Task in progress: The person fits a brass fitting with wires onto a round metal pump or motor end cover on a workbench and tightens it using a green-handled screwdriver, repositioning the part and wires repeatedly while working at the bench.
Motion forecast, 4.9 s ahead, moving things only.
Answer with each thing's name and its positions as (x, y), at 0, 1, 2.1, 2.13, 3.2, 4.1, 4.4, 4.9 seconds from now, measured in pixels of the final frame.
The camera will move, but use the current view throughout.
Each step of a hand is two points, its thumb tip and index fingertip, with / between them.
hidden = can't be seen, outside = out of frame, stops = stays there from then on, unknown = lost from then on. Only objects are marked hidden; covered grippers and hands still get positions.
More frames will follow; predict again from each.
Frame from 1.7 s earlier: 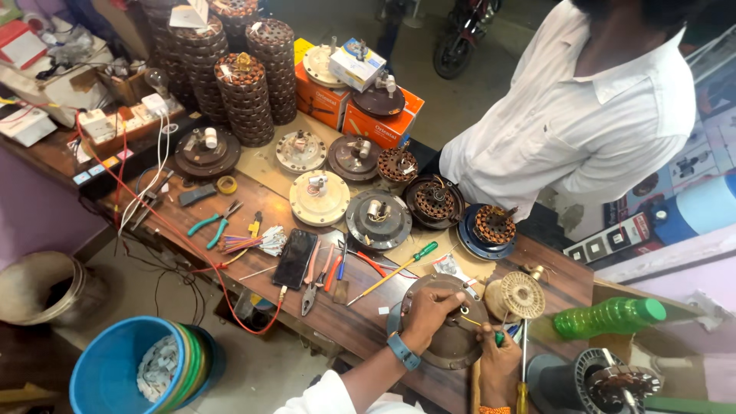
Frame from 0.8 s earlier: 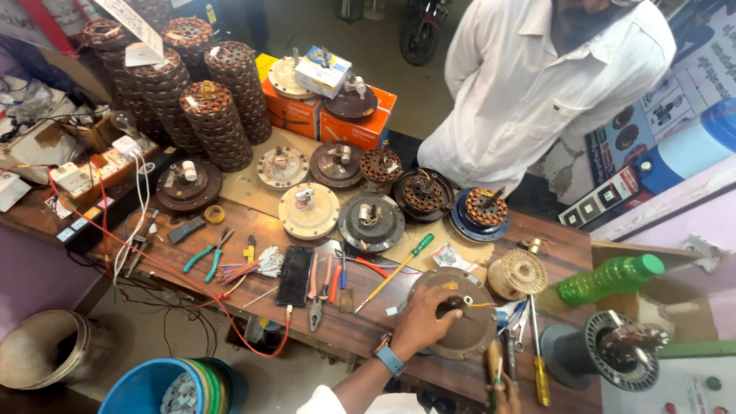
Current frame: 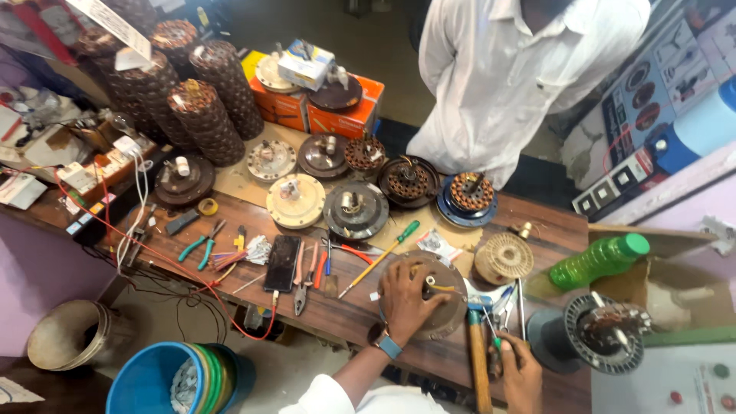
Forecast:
small green-handled screwdriver: (493, 335) (444, 319) (439, 313) (436, 315) (417, 315) (420, 331) (420, 327) (418, 322)
round brown fan motor housing: (423, 296) (435, 301) (447, 295) (447, 295) (433, 296) (433, 293) (432, 296) (426, 299)
left hand: (448, 296)/(432, 271) (412, 293)/(410, 276) (418, 286)/(417, 283) (418, 286)/(417, 282) (404, 294)/(407, 289) (406, 292)/(409, 289) (403, 294)/(407, 283) (402, 297)/(401, 284)
right hand: (501, 335)/(495, 326) (439, 324)/(442, 312) (436, 323)/(439, 304) (435, 324)/(438, 304) (425, 336)/(421, 318) (427, 327)/(407, 312) (416, 327)/(411, 313) (424, 325)/(411, 316)

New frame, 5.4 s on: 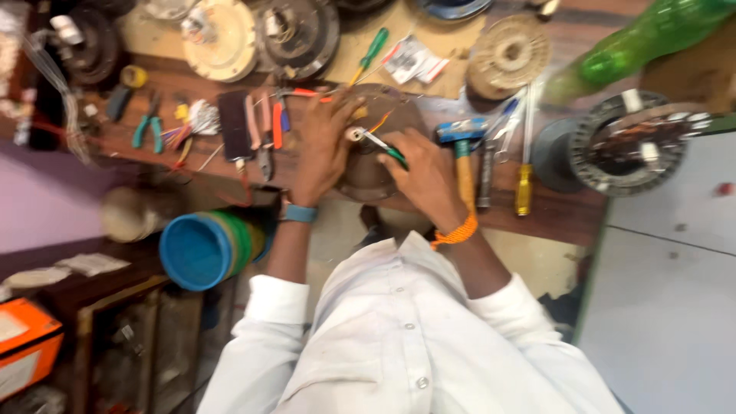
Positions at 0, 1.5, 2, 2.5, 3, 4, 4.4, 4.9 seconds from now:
small green-handled screwdriver: (389, 149) outside (403, 207) (406, 177) (389, 125) (405, 155) (457, 215) (486, 253)
round brown fan motor housing: (375, 140) (364, 139) (364, 139) (372, 141) (367, 134) (362, 151) (362, 152) (353, 138)
brass-coloured cylindrical fitting with wires: (547, 8) outside (354, 181) (371, 153) (358, 146) (354, 157) (367, 158) (357, 142)
left hand: (346, 136)/(356, 107) (270, 206)/(283, 209) (347, 204)/(350, 163) (369, 155)/(365, 135) (367, 144)/(365, 125) (376, 168)/(364, 151) (368, 166)/(359, 149) (361, 149)/(356, 120)
right hand: (383, 158)/(386, 142) outside (372, 201)/(389, 166) (375, 168)/(402, 153) (364, 128)/(389, 118) (376, 160)/(390, 138) (441, 199)/(440, 209) (478, 242)/(491, 235)

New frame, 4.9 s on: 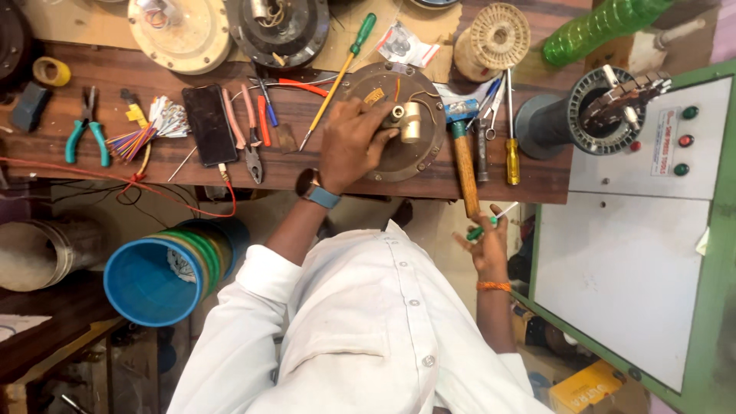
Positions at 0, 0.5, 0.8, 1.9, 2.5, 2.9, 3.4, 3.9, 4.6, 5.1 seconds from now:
small green-handled screwdriver: (489, 223) (484, 182) (479, 172) (428, 148) (427, 147) (426, 147) (428, 143) (436, 139) stops
brass-coloured cylindrical fitting with wires: (411, 122) (403, 105) (399, 104) (394, 105) (393, 104) (393, 104) (395, 103) (400, 100) (407, 101) (408, 101)
left hand: (393, 133)/(391, 102) (397, 126)/(382, 101) (393, 127)/(375, 101) (392, 134)/(369, 107) (390, 132)/(369, 107) (389, 131)/(369, 106) (390, 129)/(372, 106) (395, 127)/(377, 105) (400, 125)/(384, 102) (397, 122)/(389, 94)
right hand: (481, 215)/(489, 207) (469, 216)/(487, 180) (490, 180)/(488, 165) (435, 146)/(455, 156) (432, 146)/(453, 156) (428, 148)/(452, 156) (430, 144)/(452, 139) (438, 139)/(466, 127) (439, 144)/(479, 126) (441, 140)/(471, 126)

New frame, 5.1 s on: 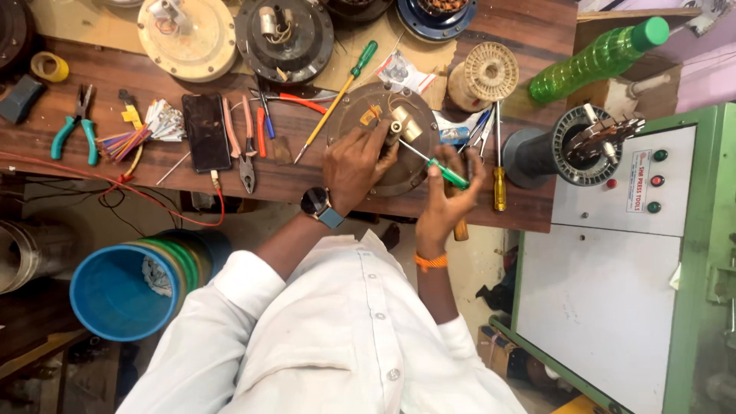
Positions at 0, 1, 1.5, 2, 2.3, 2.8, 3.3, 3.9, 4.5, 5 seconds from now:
small green-handled screwdriver: (434, 164) (433, 166) (437, 163) (431, 169) (426, 155) (418, 176) (414, 170) (515, 189) (513, 203) (421, 165)
round brown fan motor housing: (383, 138) (382, 139) (383, 138) (384, 138) (383, 139) (383, 137) (384, 138) (383, 139) (370, 143) (364, 142)
brass-coloured cylindrical fitting with wires: (406, 123) (407, 124) (407, 122) (408, 122) (407, 123) (409, 127) (410, 128) (387, 126) (364, 125) (346, 133)
left hand: (394, 143)/(388, 116) (394, 146)/(389, 121) (395, 148)/(391, 120) (397, 149)/(392, 120) (397, 147)/(393, 120) (392, 147)/(393, 122) (391, 147)/(393, 124) (397, 155)/(422, 140) (376, 125)/(380, 107) (360, 139)/(358, 120)
right hand: (434, 163)/(463, 152) (434, 170)/(467, 159) (437, 172)/(473, 152) (429, 177)/(439, 155) (438, 168)/(430, 149) (427, 174)/(415, 166) (419, 165)/(405, 170) (531, 188)/(507, 185) (528, 197)/(502, 193) (425, 175)/(426, 159)

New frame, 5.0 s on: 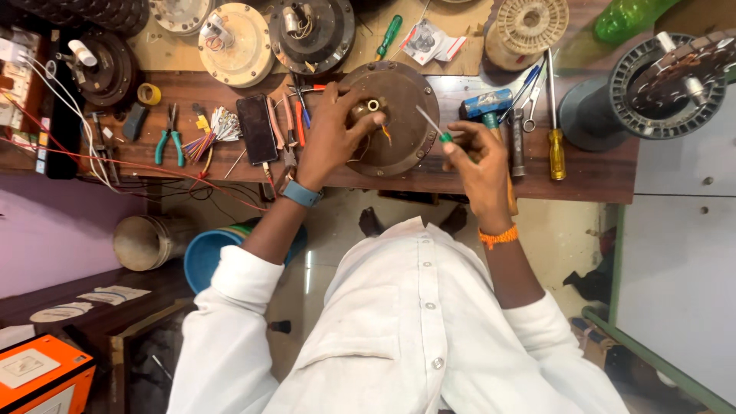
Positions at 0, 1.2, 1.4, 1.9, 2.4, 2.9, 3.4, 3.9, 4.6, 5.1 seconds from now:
small green-handled screwdriver: (443, 135) (424, 125) (425, 122) (429, 130) (415, 147) (407, 142) (426, 119) (412, 130) (401, 134) (396, 131)
brass-coloured cylindrical fitting with wires: (360, 112) (362, 97) stops
left hand: (375, 115)/(373, 96) (368, 127)/(386, 105) (370, 126)/(386, 105) (369, 127)/(388, 93) (365, 149)/(372, 133) (381, 139)/(356, 102) (388, 136)/(385, 124) (377, 161)/(382, 145) (366, 119)/(369, 122) (366, 126)/(358, 130)
right hand: (446, 145)/(449, 127) (424, 124)/(424, 129) (421, 125)/(436, 117) (434, 133)/(430, 106) (397, 142)/(393, 129) (384, 131)/(388, 122) (396, 117)/(404, 114) (384, 126)/(388, 121) (373, 131)/(380, 121) (372, 129)/(383, 122)

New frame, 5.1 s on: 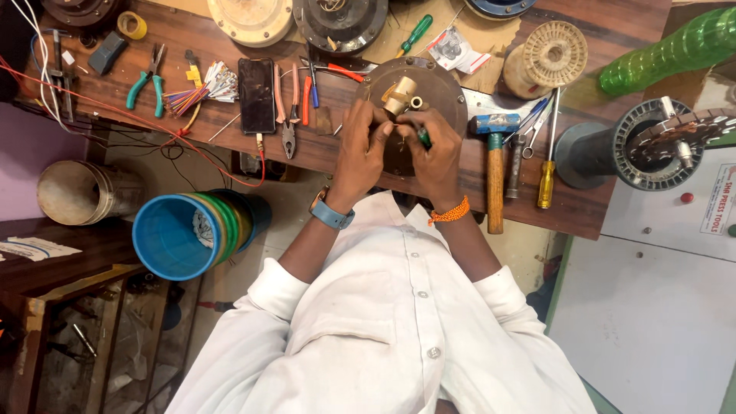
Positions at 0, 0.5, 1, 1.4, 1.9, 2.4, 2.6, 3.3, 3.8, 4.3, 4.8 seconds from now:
small green-handled screwdriver: (422, 133) (435, 136) (451, 118) (449, 128) (449, 130) (451, 123) (448, 125) (436, 120) (427, 122) (421, 121) (421, 115)
round brown fan motor housing: (411, 114) (411, 114) (411, 114) (411, 114) (411, 114) (411, 115) (411, 117) (405, 118) (395, 117) stops
brass-coloured cylindrical fitting with wires: (400, 95) (400, 96) (400, 93) (400, 93) (400, 93) (401, 95) (393, 102) (383, 114) (368, 114) stops
left hand: (392, 122)/(382, 123) (401, 126)/(395, 122) (416, 137)/(422, 108) (419, 125)/(418, 110) (411, 118)/(408, 114) (415, 116)/(426, 84) (415, 118)/(415, 94) (393, 117)/(400, 88) (381, 113)/(379, 95) (385, 114)/(383, 95) (384, 116)/(385, 74)
right hand: (399, 126)/(410, 122) (406, 129)/(413, 124) (434, 106)/(428, 108) (427, 120)/(421, 117) (415, 122)/(436, 111) (427, 113)/(431, 112) (427, 116)/(429, 113) (415, 116)/(414, 112) (408, 116)/(407, 111) stops

